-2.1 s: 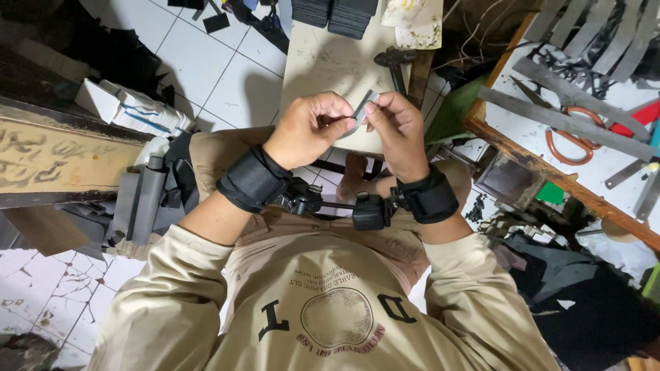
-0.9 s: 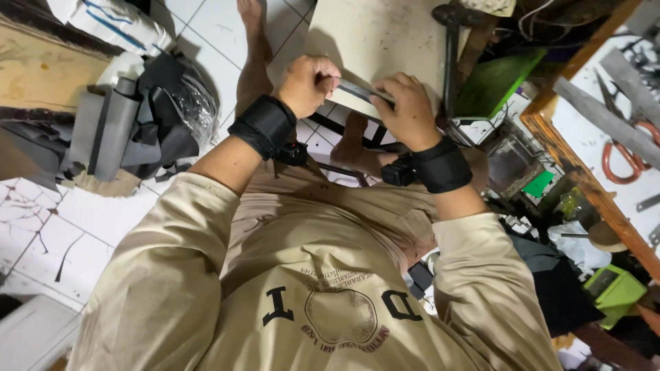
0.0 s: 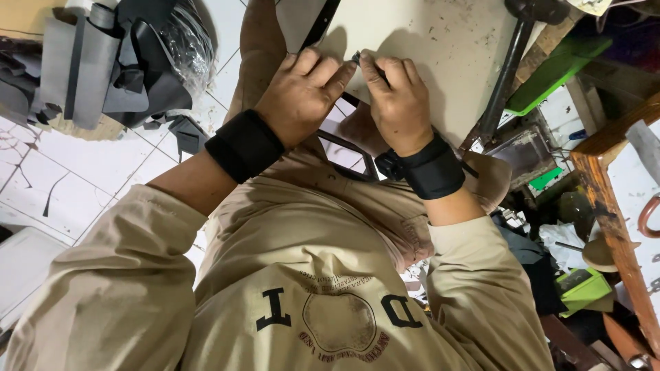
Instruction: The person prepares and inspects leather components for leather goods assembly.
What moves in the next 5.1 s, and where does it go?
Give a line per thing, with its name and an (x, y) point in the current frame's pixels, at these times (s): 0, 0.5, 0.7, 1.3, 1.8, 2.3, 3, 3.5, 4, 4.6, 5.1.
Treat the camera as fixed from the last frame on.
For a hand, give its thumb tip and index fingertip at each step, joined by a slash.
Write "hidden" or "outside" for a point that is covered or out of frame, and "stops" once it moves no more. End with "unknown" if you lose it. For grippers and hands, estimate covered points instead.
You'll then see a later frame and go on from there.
narrow dark leather strip: (358, 58) (353, 56) (354, 56) (351, 57) (359, 68) (358, 66) (362, 71) (363, 73) (367, 77) (369, 80) (377, 88)
left hand: (333, 93)/(352, 62) (329, 90)/(349, 59) (327, 91)/(348, 60) (330, 93)/(346, 62) (326, 91)/(345, 52) (326, 89)/(344, 53) (326, 92)/(345, 62) (332, 92)/(353, 64) (325, 93)/(354, 63) (334, 97)/(359, 68) (340, 99)/(365, 72)
right hand: (377, 77)/(362, 53) (370, 75)/(358, 48) (371, 75)/(359, 54) (364, 74)/(356, 52) (380, 86)/(364, 64) (378, 86)/(364, 65) (384, 95)/(366, 73) (383, 95)/(366, 72) (387, 100)/(373, 79) (388, 100)/(374, 78) (394, 104)/(384, 82)

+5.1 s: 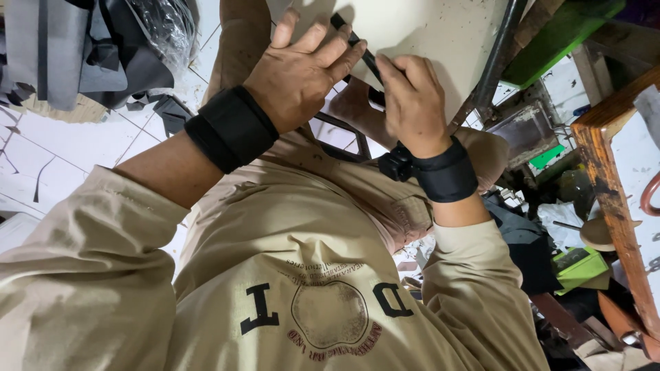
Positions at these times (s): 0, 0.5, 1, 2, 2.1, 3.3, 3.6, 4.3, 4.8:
narrow dark leather strip: (370, 61) (372, 60) (369, 57) (374, 62) (373, 62) (396, 76) (412, 72) (492, 86) (641, 125)
left hand: (329, 75)/(357, 43) (325, 76)/(366, 49) (331, 77)/(366, 50) (348, 15)/(344, 34) (346, 12)/(342, 35) (388, 43)/(376, 55) (411, 55)/(393, 68) (498, 71)/(470, 74) (642, 124)/(622, 114)
right hand: (389, 80)/(377, 54) (390, 84)/(376, 61) (388, 85)/(375, 62) (408, 83)/(390, 73) (401, 90)/(385, 85) (407, 95)/(399, 79) (417, 89)/(409, 87) (498, 103)/(483, 103) (626, 146)/(612, 141)

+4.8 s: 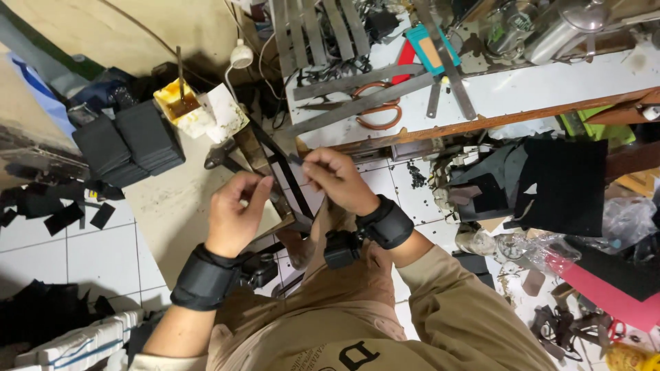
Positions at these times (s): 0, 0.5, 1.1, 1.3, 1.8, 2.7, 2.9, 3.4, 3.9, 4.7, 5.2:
narrow dark leather strip: (297, 160) (393, 131) (407, 167) (406, 158) (405, 162) (262, 185) (210, 218) (177, 239) (180, 237) (186, 228) (268, 217)
teal card holder with tan window: (431, 48) (431, 48) (433, 80) (433, 83) (416, 65) (254, 194) (194, 236) (163, 254) (168, 247) (179, 235) (247, 243)
left hand: (269, 182)/(264, 186) (382, 92)/(368, 83) (421, 71)/(407, 59) (421, 72)/(409, 59) (391, 57)/(389, 46) (241, 198)/(242, 178) (193, 245)/(185, 223) (153, 278)/(139, 256) (160, 274)/(142, 251) (169, 264)/(152, 243) (220, 251)/(215, 235)
right hand: (307, 167)/(306, 170) (397, 138)/(393, 143) (412, 135)/(408, 138) (410, 136)/(407, 140) (412, 140)/(406, 145) (274, 192)/(276, 199) (223, 225)/(231, 232) (190, 245)/(200, 251) (194, 243)/(202, 249) (199, 238)/(207, 241) (250, 227)/(256, 220)

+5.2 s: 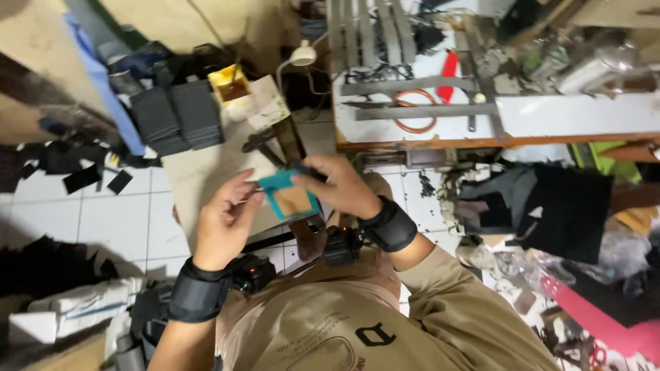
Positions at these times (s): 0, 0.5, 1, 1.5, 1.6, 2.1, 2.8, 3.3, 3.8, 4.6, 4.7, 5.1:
narrow dark leather strip: (312, 174) (423, 139) (397, 108) (252, 208) (248, 208) (248, 216) (242, 214) (244, 214) stops
teal card holder with tan window: (289, 196) (417, 85) (437, 64) (437, 64) (437, 64) hidden hidden hidden hidden hidden hidden hidden
left hand: (262, 199)/(260, 184) (256, 213)/(254, 195) (262, 212)/(261, 196) (242, 211)/(247, 214) (229, 215)/(234, 216) (222, 223)/(220, 224) (236, 233)/(229, 213) (234, 234)/(235, 215) (237, 235)/(238, 215) stops
right hand: (296, 180)/(300, 176) (445, 80)/(448, 96) (389, 117)/(381, 106) (257, 216)/(244, 193) (264, 211)/(259, 200) (268, 211)/(261, 206) (260, 211)/(246, 209) (262, 211)/(244, 212) stops

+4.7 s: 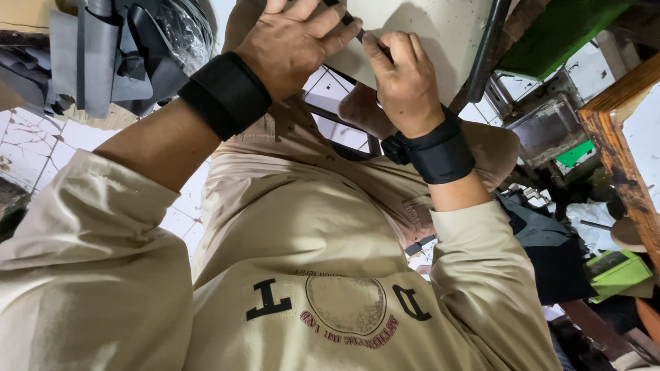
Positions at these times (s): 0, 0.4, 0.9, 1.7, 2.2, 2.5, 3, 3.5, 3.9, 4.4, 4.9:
narrow dark leather strip: (361, 35) (361, 39) (362, 39) (364, 45) (366, 42) (352, 33) (358, 34) (361, 36) (362, 38) (368, 47) (371, 46)
left hand: (318, 48)/(347, 23) (318, 52)/(347, 24) (321, 52)/(351, 25) (321, 54)/(350, 31) (325, 53)/(353, 31) (316, 46)/(343, 17) (312, 50)/(345, 19) (321, 54)/(348, 21) (320, 53)/(348, 22) (326, 55)/(351, 26) (332, 58)/(360, 27)
right hand: (382, 56)/(366, 33) (384, 62)/(371, 36) (384, 58)/(369, 35) (391, 69)/(371, 43) (389, 66)/(369, 40) (372, 55)/(358, 29) (384, 62)/(366, 36) (385, 61)/(367, 35) (388, 63)/(370, 38) (389, 65)/(377, 41) (394, 68)/(379, 45)

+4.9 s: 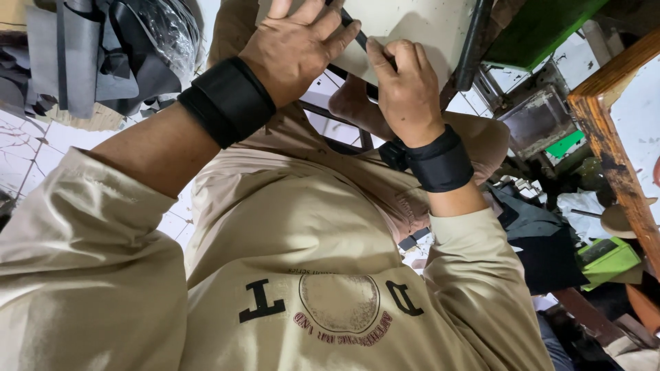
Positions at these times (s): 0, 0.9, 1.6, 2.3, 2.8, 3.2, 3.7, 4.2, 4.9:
narrow dark leather strip: (362, 40) (361, 36) (354, 26) (354, 26) (360, 34) (361, 34) (363, 34) (366, 38) (371, 44)
left hand: (323, 53)/(350, 20) (324, 56)/(356, 29) (313, 44)/(339, 8) (311, 43)/(342, 14) (315, 49)/(344, 16) (315, 48)/(349, 16) (322, 56)/(353, 22) (323, 58)/(355, 24) (325, 58)/(361, 25)
right hand: (386, 62)/(371, 38) (389, 64)/(368, 37) (382, 53)/(365, 24) (381, 53)/(360, 24) (387, 65)/(371, 36) (389, 62)/(369, 34) (389, 59)/(371, 35) (389, 59)/(374, 36) (397, 71)/(379, 45)

